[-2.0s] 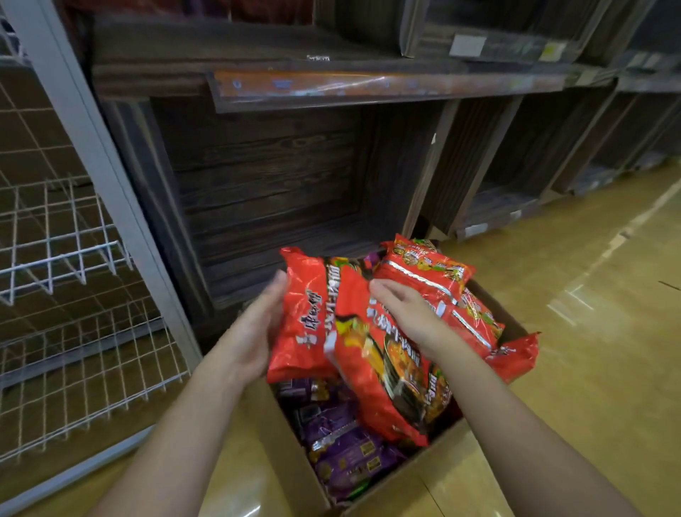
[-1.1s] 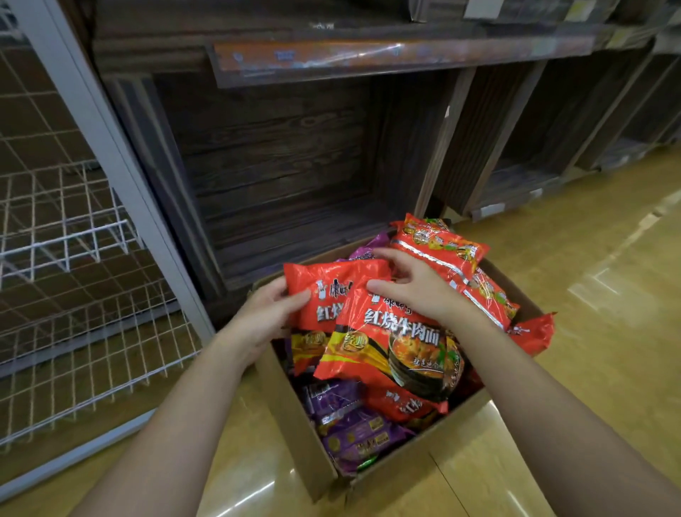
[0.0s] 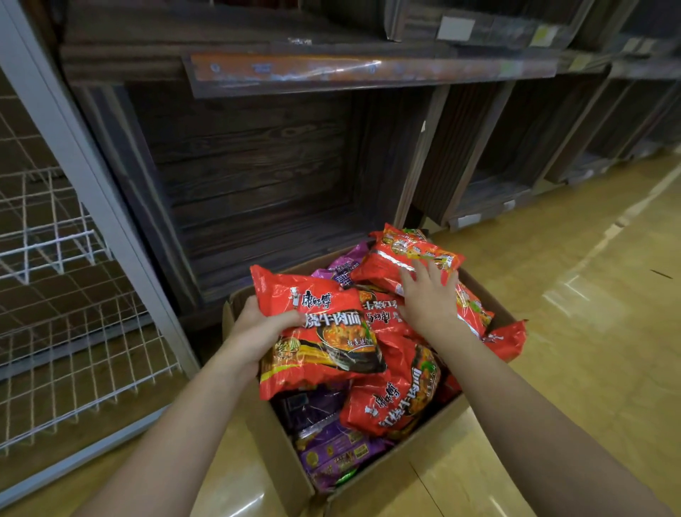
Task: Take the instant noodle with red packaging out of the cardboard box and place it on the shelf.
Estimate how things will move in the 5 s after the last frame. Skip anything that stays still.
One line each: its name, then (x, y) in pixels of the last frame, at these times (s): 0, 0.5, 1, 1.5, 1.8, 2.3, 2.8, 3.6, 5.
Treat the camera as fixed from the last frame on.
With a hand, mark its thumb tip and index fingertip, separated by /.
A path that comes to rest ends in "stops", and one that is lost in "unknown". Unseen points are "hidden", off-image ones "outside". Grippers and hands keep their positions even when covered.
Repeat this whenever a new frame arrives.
red instant noodle packet: (293, 288) (289, 280) hidden hidden hidden hidden (277, 257) (317, 251) hidden
red instant noodle packet: (321, 336) (321, 330) (294, 318) (283, 317) (269, 305) (285, 298) (275, 290) (324, 269) hidden
red instant noodle packet: (402, 261) (393, 276) (394, 274) (386, 278) (332, 310) (337, 336) (337, 316) (341, 325) hidden
left hand: (312, 318)/(284, 300) (313, 316)/(296, 302) (289, 302)/(265, 284) (284, 296)/(253, 283) (297, 287)/(278, 282) (304, 297)/(282, 284) (301, 280)/(284, 272) (327, 269)/(305, 257) unknown
right hand: (398, 301)/(403, 265) (407, 290)/(403, 277) (436, 240)/(428, 244) (428, 264)/(425, 269) (351, 286)/(365, 292) (342, 286)/(337, 265) (359, 264)/(357, 269) (364, 261)/(380, 264) unknown

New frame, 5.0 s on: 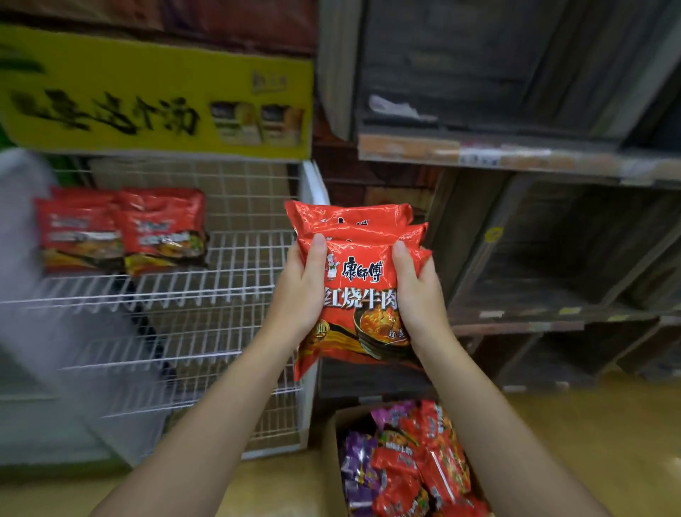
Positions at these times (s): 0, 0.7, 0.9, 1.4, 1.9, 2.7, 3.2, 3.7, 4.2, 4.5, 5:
red instant noodle packet: (349, 220) (192, 155) (209, 170) (230, 187) (233, 190) (233, 190) hidden hidden hidden hidden hidden
red instant noodle packet: (356, 237) (197, 167) (213, 179) (234, 197) (232, 201) (232, 201) hidden hidden hidden hidden hidden
red instant noodle packet: (360, 304) (224, 233) (235, 236) (249, 243) (249, 249) (246, 238) (246, 238) hidden hidden hidden hidden
red instant noodle packet: hidden hidden hidden hidden hidden hidden hidden (396, 453) (391, 451) (384, 460) (376, 455)
left hand: (318, 233)/(326, 239) (157, 161)/(171, 181) (186, 173)/(189, 187) (231, 220)/(192, 184) (237, 251)/(230, 204) (264, 245)/(259, 218) (389, 350)/(395, 333) (392, 432)/(395, 420) (379, 453)/(383, 439) (367, 427)/(367, 423) (372, 444)/(369, 438)
right hand: (393, 243)/(396, 244) (220, 169)/(231, 174) (234, 182)/(246, 188) (250, 205)/(258, 208) (242, 203)/(257, 207) (285, 223)/(285, 217) (419, 351)/(417, 340) (415, 441)/(416, 432) (395, 468)/(401, 456) (403, 458)/(398, 451) (402, 471)/(408, 460)

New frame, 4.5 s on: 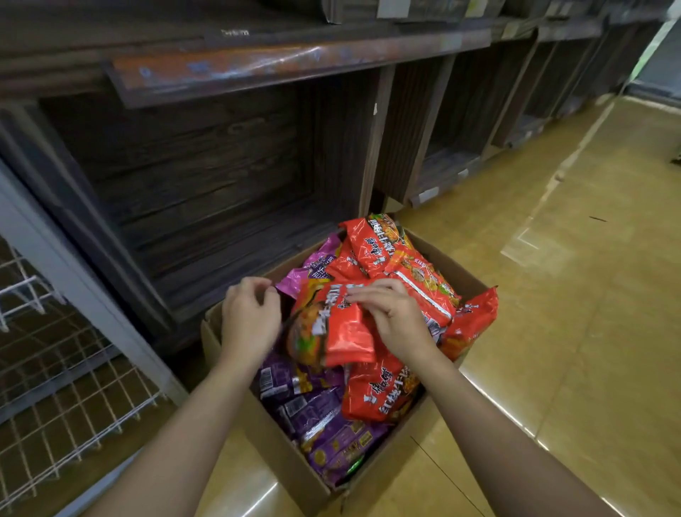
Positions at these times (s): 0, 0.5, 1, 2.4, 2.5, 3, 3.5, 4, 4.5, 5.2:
red instant noodle packet: (332, 323) (314, 329) (271, 301) (292, 299) (287, 299) (249, 290) (255, 280) (261, 258) (300, 255) (319, 246)
red instant noodle packet: (379, 386) (379, 386) (363, 337) (326, 354) (320, 358) (310, 333) (282, 351) (278, 292) (281, 281) (285, 265)
red instant noodle packet: (375, 243) (375, 243) (375, 243) (374, 241) (375, 240) (332, 256) (311, 313) (324, 324) (330, 324) (337, 314)
left hand: (272, 286)/(270, 283) (297, 312)/(288, 310) (268, 307)/(250, 299) (312, 349)/(295, 342) (308, 348)/(278, 340) (293, 315)/(263, 317) (277, 305)/(256, 307) (289, 295)/(258, 289) (275, 266)/(297, 282) (297, 264)/(300, 263)
right hand: (363, 301)/(349, 295) (368, 325)/(368, 307) (368, 315)/(375, 308) (365, 265)/(383, 239) (365, 268)/(380, 249) (332, 259)/(341, 264) (307, 315)/(315, 258) (330, 282)/(342, 275) (349, 279)/(356, 274) (363, 253)/(375, 251)

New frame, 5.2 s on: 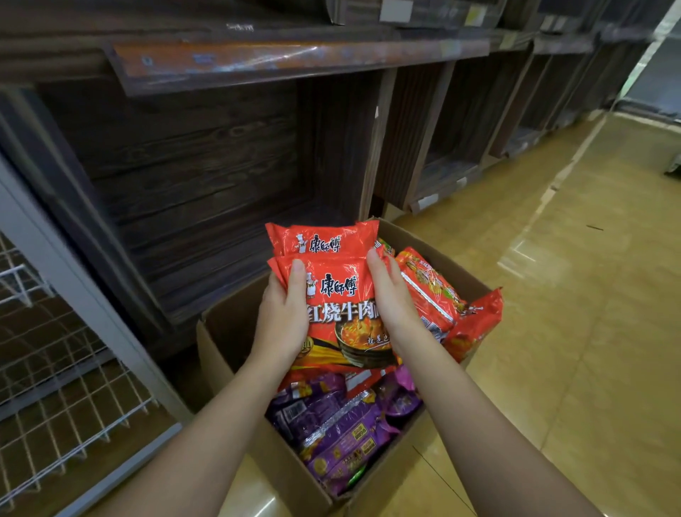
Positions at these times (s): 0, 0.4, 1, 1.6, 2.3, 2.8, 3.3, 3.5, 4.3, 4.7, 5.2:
red instant noodle packet: (322, 241) (333, 94) hidden hidden hidden hidden hidden hidden hidden hidden hidden
red instant noodle packet: (285, 267) (264, 57) hidden hidden hidden hidden hidden hidden hidden hidden hidden
red instant noodle packet: (338, 314) (364, 144) hidden hidden hidden hidden hidden hidden hidden hidden hidden
left hand: (299, 258)/(302, 259) (292, 64)/(287, 101) unknown
right hand: (367, 249)/(378, 250) (409, 98)/(406, 122) unknown

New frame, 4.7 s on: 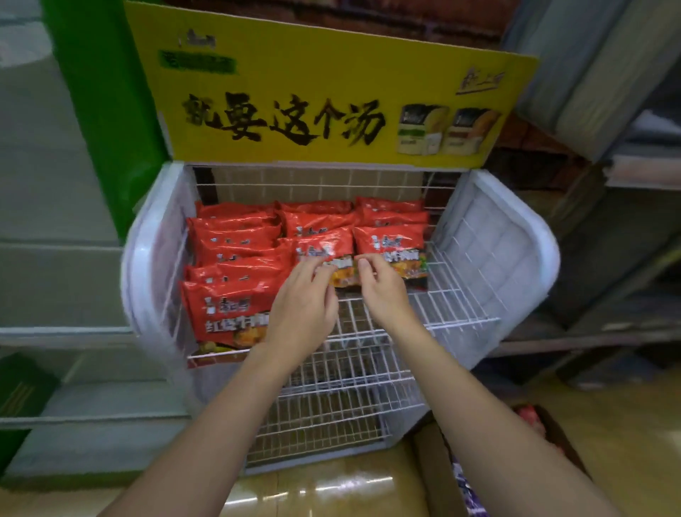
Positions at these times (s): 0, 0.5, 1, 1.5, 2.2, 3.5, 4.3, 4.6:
red instant noodle packet: hidden hidden (528, 430) (528, 430) (514, 418) (458, 425) (468, 424) (486, 424)
red instant noodle packet: (507, 480) (507, 480) (507, 480) (507, 480) (507, 480) (485, 462) (495, 460) (493, 464)
left hand: (329, 290)/(329, 269) (612, 386)/(613, 373) (610, 439)/(614, 433) (516, 439)/(519, 436) (512, 454)/(505, 424) (475, 441)/(475, 440) (484, 438)/(483, 438) (499, 440)/(497, 445)
right hand: (361, 259)/(353, 261) (651, 390)/(626, 388) (644, 459)/(629, 451) (530, 449)/(530, 445) (519, 435)/(520, 435) (489, 465)/(493, 449) (512, 458)/(514, 458) (509, 457)/(515, 461)

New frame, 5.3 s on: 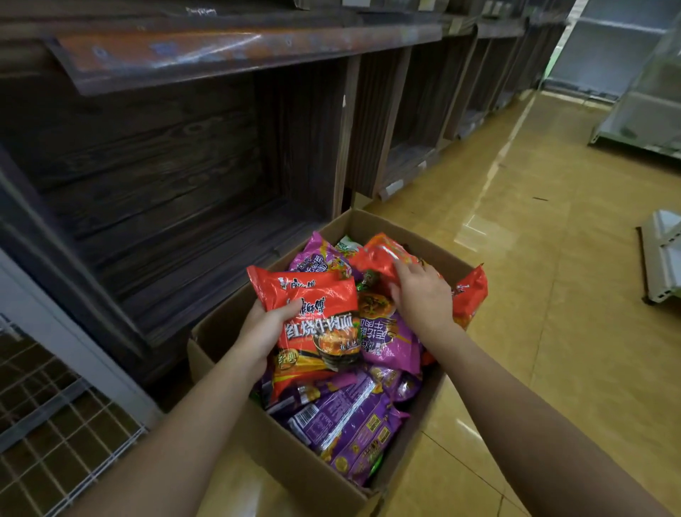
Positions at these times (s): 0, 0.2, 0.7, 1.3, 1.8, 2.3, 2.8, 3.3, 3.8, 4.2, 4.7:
red instant noodle packet: (287, 284) (273, 278) (265, 281) (257, 282) (298, 275) (323, 262) (331, 241) outside hidden hidden hidden
red instant noodle packet: (316, 330) (308, 325) (284, 330) (293, 323) (299, 301) (329, 278) (340, 166) outside hidden hidden hidden
red instant noodle packet: (385, 261) (369, 256) (337, 327) (337, 304) (334, 326) (337, 326) (343, 302) (392, 7) hidden hidden hidden
left hand: (307, 300)/(292, 293) (295, 291)/(281, 283) (287, 290)/(273, 285) (283, 282)/(268, 285) (322, 320)/(287, 284) (322, 292)/(310, 281) (295, 241)/(305, 251) outside unknown
right hand: (394, 286)/(401, 263) (403, 253)/(398, 236) (345, 306)/(352, 297) (357, 302)/(352, 320) (356, 287)/(376, 297) (361, 279)/(367, 275) (371, 253)/(370, 262) outside/(415, 24) unknown

